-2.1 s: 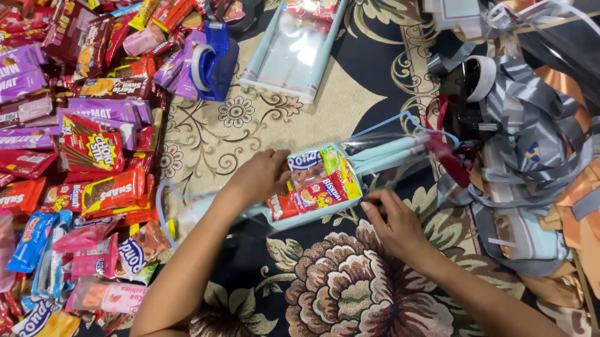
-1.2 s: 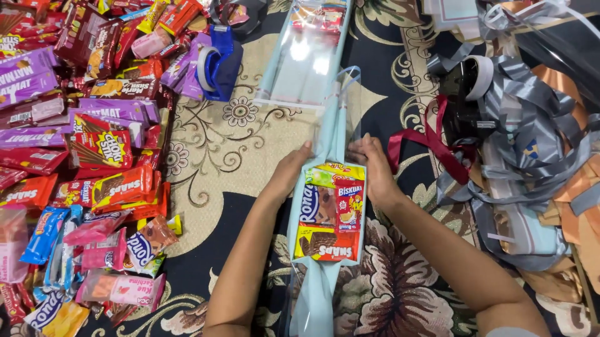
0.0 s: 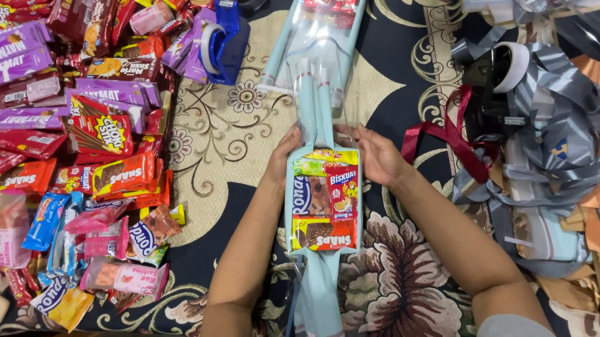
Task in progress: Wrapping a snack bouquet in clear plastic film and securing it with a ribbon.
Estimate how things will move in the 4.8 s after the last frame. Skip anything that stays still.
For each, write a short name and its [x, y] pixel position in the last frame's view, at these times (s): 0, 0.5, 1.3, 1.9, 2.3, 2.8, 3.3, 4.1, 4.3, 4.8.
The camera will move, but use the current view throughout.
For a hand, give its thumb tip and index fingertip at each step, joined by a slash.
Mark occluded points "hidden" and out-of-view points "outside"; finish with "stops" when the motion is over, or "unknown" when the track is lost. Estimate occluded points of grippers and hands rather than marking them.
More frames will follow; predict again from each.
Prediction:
light blue snack bouquet in clear film: [324, 199] [330, 211] [327, 210] stops
left hand: [300, 131]/[312, 119] [315, 147]/[325, 129] [319, 148]/[325, 132] [313, 140]/[301, 139] [330, 157]/[321, 153] [320, 149]/[318, 155] [316, 148]/[313, 148] [331, 145]/[320, 146] [336, 157]/[326, 153] [330, 159]/[317, 140]
right hand: [358, 125]/[336, 126] [353, 134]/[342, 135] [342, 140]/[358, 125] [359, 129]/[357, 133] [341, 151]/[353, 136] [337, 152]/[344, 148] [340, 148]/[343, 144] [336, 154]/[333, 150] [331, 158]/[333, 150] [330, 159]/[339, 153]

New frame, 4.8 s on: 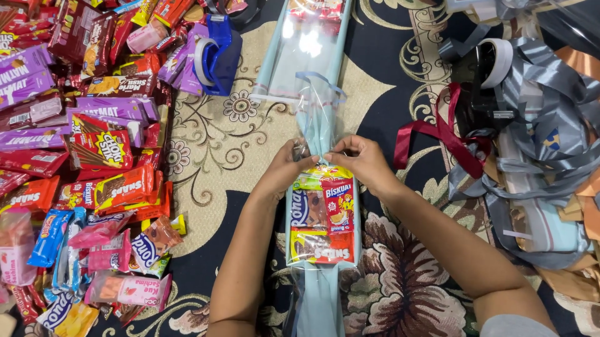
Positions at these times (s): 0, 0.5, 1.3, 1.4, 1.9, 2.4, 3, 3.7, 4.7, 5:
light blue snack bouquet in clear film: [322, 214] [323, 216] [322, 218] [323, 216] [327, 202] [328, 204] [329, 207] stops
left hand: [323, 162]/[310, 145] [333, 160]/[320, 150] [314, 166]/[317, 166] [309, 164]/[313, 167] [322, 150]/[319, 153] [318, 151]/[324, 139] [317, 158]/[323, 145] [320, 160]/[321, 151] stops
right hand: [325, 162]/[333, 157] [322, 164]/[333, 158] [328, 162]/[325, 157] [329, 161]/[326, 155] [325, 146]/[330, 144] [328, 145]/[328, 144] [331, 150]/[331, 145] [329, 121]/[334, 74] [254, 103]/[277, 97] [237, 80]/[279, 84]

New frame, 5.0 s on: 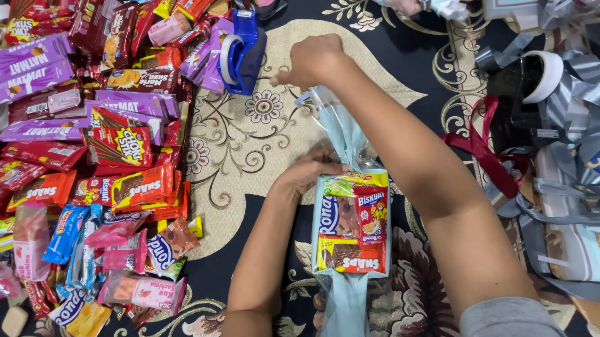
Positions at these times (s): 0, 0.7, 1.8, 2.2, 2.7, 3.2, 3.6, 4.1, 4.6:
left hand: [347, 172]/[345, 156] [345, 169]/[349, 153] [342, 173]/[347, 144] [340, 173]/[346, 146] [337, 172]/[345, 147] [340, 171]/[350, 147] [346, 168]/[358, 147] [342, 170]/[352, 154] [342, 167]/[352, 153]
right hand: [267, 81]/[310, 87] [343, 47]/[343, 61] [379, 112]/[389, 121] [372, 89]/[366, 107] [373, 89]/[365, 103] [358, 103]/[358, 116] [352, 94]/[356, 112] [382, 63]/[353, 93] [360, 58]/[374, 83]

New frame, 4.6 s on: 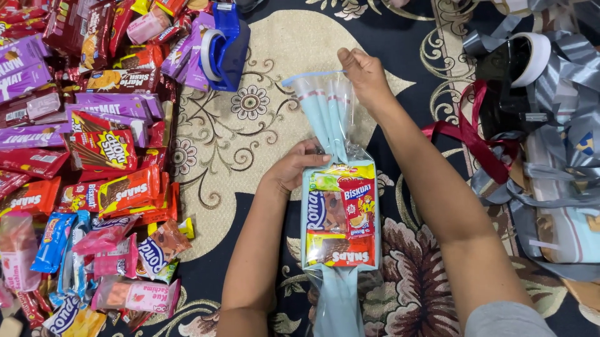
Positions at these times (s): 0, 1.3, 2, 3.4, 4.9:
left hand: [329, 161]/[340, 146] [343, 156]/[345, 159] [347, 151]/[335, 149] [334, 151]/[332, 150] [346, 156]/[337, 153]
right hand: [342, 48]/[358, 74] [341, 162]/[347, 153] [344, 159]/[347, 152] [343, 155]/[350, 153] [365, 158]/[362, 130]

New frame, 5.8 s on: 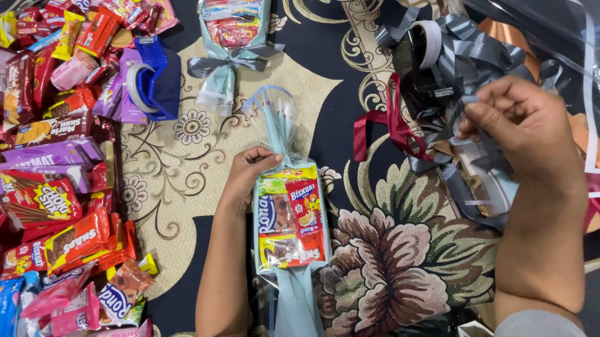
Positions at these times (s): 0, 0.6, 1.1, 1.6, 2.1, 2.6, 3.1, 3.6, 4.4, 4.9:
light blue snack bouquet in clear film: [291, 215] [287, 215] [282, 216] [286, 219] [292, 218] [296, 228] [305, 232] [293, 214] stops
gray satin ribbon: [469, 105] [273, 40] [274, 153] [283, 155] [303, 160] [307, 168] [280, 151] [273, 150] [275, 166] [292, 166]
left hand: [281, 159]/[272, 160] [287, 159]/[280, 157] [281, 159]/[275, 157] [269, 155]/[272, 151] [266, 157]/[272, 153] [282, 164]/[283, 163] [302, 169]/[302, 165] [271, 160]/[264, 150] [260, 144]/[271, 153] [244, 147]/[258, 154]
right hand: [470, 109]/[473, 105] [245, 104]/[225, 90] [282, 160]/[279, 156] [297, 159]/[290, 156] [321, 158]/[320, 158] [303, 148]/[290, 139] [257, 132]/[249, 135] [295, 174]/[283, 184] [291, 194]/[292, 197] [330, 172]/[338, 184]

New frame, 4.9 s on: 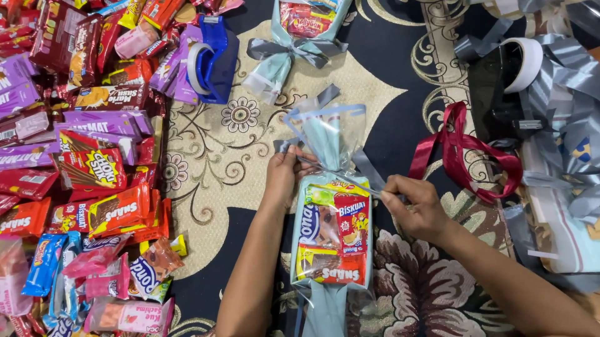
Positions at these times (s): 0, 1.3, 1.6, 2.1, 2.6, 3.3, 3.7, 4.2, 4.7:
light blue snack bouquet in clear film: [332, 230] [333, 245] [328, 244] [331, 250] [328, 244] [323, 229] [325, 241] stops
gray satin ribbon: [339, 177] [348, 181] [336, 168] [344, 170] [344, 173] [332, 162] [330, 188] [330, 205] [316, 235]
left hand: [291, 146]/[304, 156] [312, 153]/[318, 160] [312, 149]/[317, 154] [326, 152]/[329, 154] [316, 163]/[316, 162] [228, 161]/[243, 163] [309, 231]/[320, 227] [327, 234]/[359, 243] [341, 237]/[355, 228]
right hand: [383, 193]/[388, 206] [364, 146]/[367, 144] [338, 131]/[339, 131] [334, 147]/[324, 152] [357, 176]/[361, 177] [426, 134]/[414, 125] [396, 179]/[381, 174] [322, 226]/[329, 175] [342, 246]/[347, 234]

